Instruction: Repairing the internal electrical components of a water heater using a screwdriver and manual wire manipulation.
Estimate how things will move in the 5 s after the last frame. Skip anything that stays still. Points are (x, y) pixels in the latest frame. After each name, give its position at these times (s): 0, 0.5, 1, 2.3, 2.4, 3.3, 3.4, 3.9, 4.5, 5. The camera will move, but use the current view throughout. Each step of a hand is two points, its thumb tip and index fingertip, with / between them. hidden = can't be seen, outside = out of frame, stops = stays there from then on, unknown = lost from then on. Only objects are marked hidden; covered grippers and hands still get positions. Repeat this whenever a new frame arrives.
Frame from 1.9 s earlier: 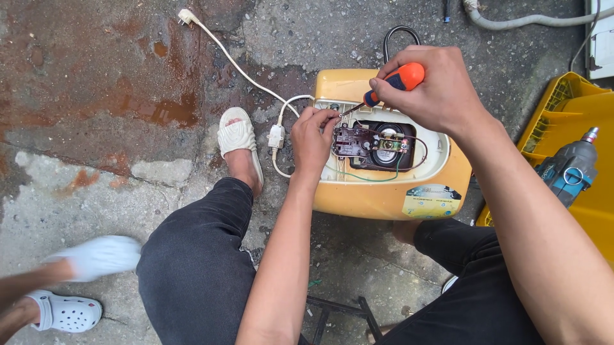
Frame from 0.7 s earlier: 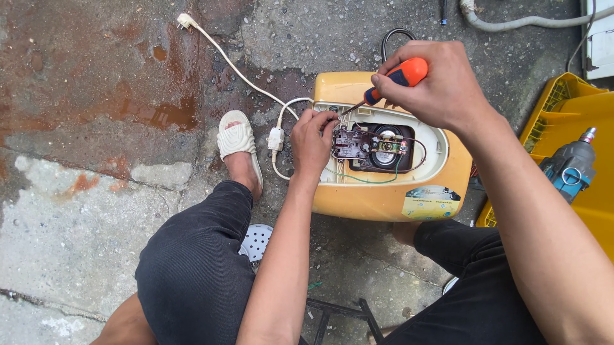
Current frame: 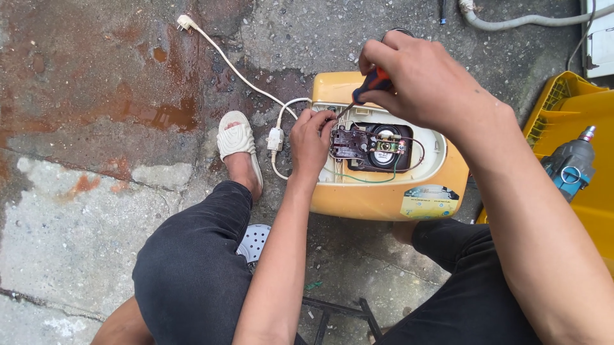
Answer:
orange and navy screwdriver: (366, 89) (356, 97) (349, 108) (354, 121) (354, 119) (355, 114) (356, 117) (361, 106) (372, 91) (360, 118)
left hand: (335, 122)/(334, 114) (331, 123)/(335, 114) (325, 119)/(334, 114) (325, 124)/(322, 121) (331, 123)/(324, 122) (333, 123)/(323, 120) (332, 122)/(323, 120) (333, 121)/(323, 121) (336, 123)/(327, 126) (336, 122)/(327, 125)
right hand: (362, 101)/(371, 70) (334, 98)/(368, 73) (348, 110)/(357, 92) (383, 119)/(362, 119) (387, 119)/(363, 118) (342, 129)/(362, 94) (365, 119)/(351, 98) (352, 108)/(366, 97) (356, 100)/(379, 68) (345, 105)/(379, 97)

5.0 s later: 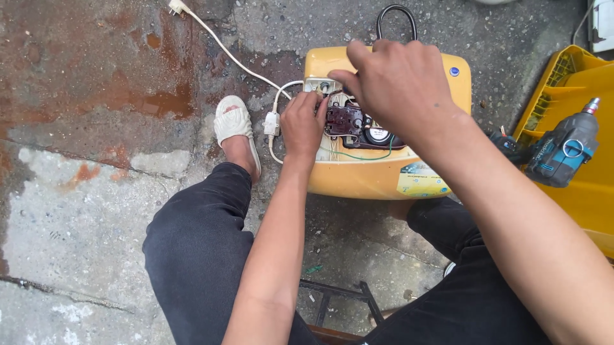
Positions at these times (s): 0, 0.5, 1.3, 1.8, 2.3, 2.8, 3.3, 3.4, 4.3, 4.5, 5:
orange and navy screwdriver: (349, 88) (355, 81) (360, 80) (359, 77) (357, 63) (351, 66) (355, 76) (356, 71) (360, 74) (356, 67) (343, 84)
left hand: (330, 100)/(321, 103) (330, 101)/(322, 103) (331, 102)/(323, 105) (293, 59)/(300, 49) (350, 90)/(364, 54) (356, 84)/(348, 46) (356, 93)/(365, 58) (349, 82)/(363, 49) (359, 87)/(357, 55) (349, 95)/(357, 49) (349, 97)/(350, 53)
right hand: (334, 74)/(369, 65) (349, 68)/(389, 57) (347, 80)/(392, 63) (352, 83)/(374, 60) (347, 65)/(380, 52) (353, 87)/(346, 25) (363, 82)/(383, 55) (335, 74)/(381, 57) (342, 68)/(383, 51) (348, 74)/(380, 51) (331, 59)/(375, 61)

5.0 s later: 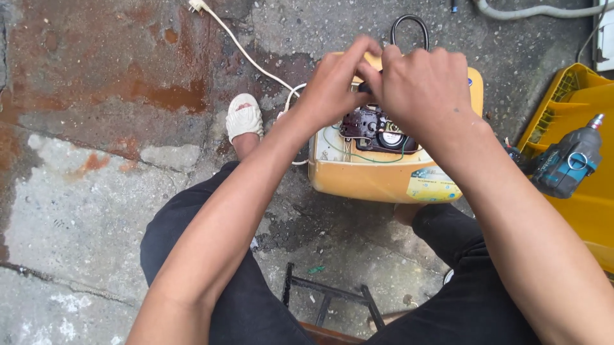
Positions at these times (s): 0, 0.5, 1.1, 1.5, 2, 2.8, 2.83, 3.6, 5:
orange and navy screwdriver: (366, 87) (372, 75) (370, 77) (365, 83) (365, 92) (367, 83) (368, 86) (361, 80) (557, 121)
left hand: (370, 100)/(377, 58) (365, 91)/(374, 52) (379, 99)/(366, 61) (372, 97)/(370, 60) (347, 21)/outside outside outside outside (422, 125)/(427, 123)
right hand: (358, 63)/(397, 67) (368, 72)/(369, 41) (373, 85)/(385, 58) (373, 89)/(364, 64) (357, 94)/(383, 81) (373, 78)/(371, 70) (373, 81)/(378, 70) (371, 76)/(368, 66) (556, 132)/(564, 122)

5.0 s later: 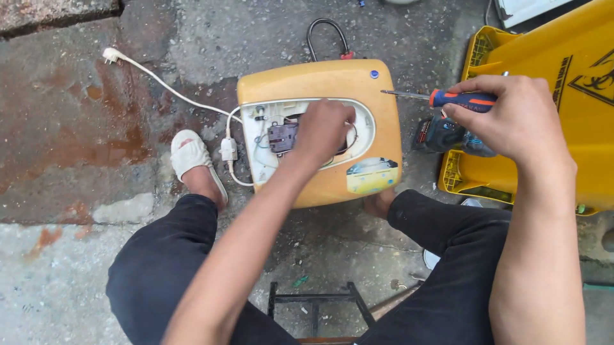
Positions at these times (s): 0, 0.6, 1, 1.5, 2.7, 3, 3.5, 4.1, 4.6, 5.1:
orange and navy screwdriver: (447, 99) (467, 94) (464, 92) (415, 79) (389, 78) (324, 100) (319, 102) (311, 103) (298, 106) (286, 104)
left hand: (345, 125)/(349, 122) (358, 116)/(364, 121) (357, 121)/(359, 122) (318, 109)/(320, 109) (278, 110)/(273, 112) (238, 114)/(242, 111) (253, 120)/(250, 112) (258, 124)/(257, 119) (261, 123)/(260, 121) (261, 123)/(246, 113)
right hand: (448, 109)/(454, 98) (469, 105)/(473, 91) (467, 102)/(471, 90) (417, 90)/(421, 75) (396, 87)/(394, 76) (332, 109)/(331, 94) (330, 110)/(324, 95) (322, 114)/(328, 96) (309, 115)/(303, 98) (301, 112)/(292, 97)

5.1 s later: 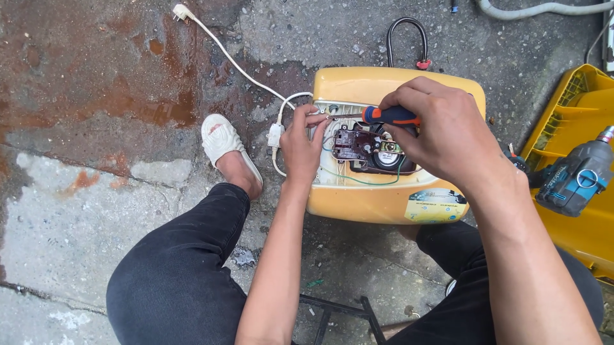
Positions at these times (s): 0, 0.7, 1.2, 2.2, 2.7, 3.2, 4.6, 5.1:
orange and navy screwdriver: (376, 115) (360, 114) (324, 68) (329, 110) hidden hidden hidden hidden
left hand: (328, 123)/(316, 109) (328, 122)/(319, 108) (354, 118)/(335, 57) (341, 121)/(325, 74) (335, 113)/(333, 78) (336, 118)/(341, 83) (338, 117)/(343, 88) (337, 116)/(340, 90)
right hand: (390, 127)/(385, 109) (385, 116)/(361, 112) (323, 62)/(348, 49) (320, 124)/(315, 66) (348, 97)/(331, 70) (350, 98)/(340, 83) (344, 106)/(344, 86) (331, 97)/(342, 98)

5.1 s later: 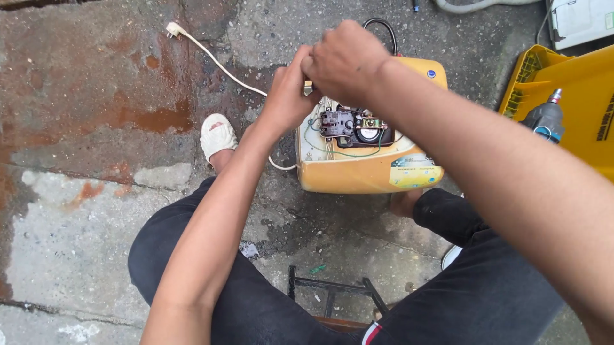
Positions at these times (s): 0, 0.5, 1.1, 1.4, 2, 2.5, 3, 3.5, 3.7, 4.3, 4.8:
left hand: (321, 89)/(321, 65) (328, 90)/(324, 64) (333, 88)/(320, 62) (311, 94)/(325, 58) (321, 98)/(323, 61) (308, 89)/(321, 59) (314, 95)/(324, 61) (313, 89)/(321, 61) (314, 94)/(317, 61) (318, 95)/(320, 60) (313, 87)/(325, 51)
right hand: (315, 72)/(324, 74) (329, 88)/(337, 70) (318, 91)/(343, 76) (314, 78)/(324, 71) (310, 91)/(328, 68) (305, 73)/(320, 65) (319, 79)/(329, 65) (315, 75)/(330, 67) (312, 77)/(314, 72) (315, 74)/(322, 74) (324, 78)/(329, 64)

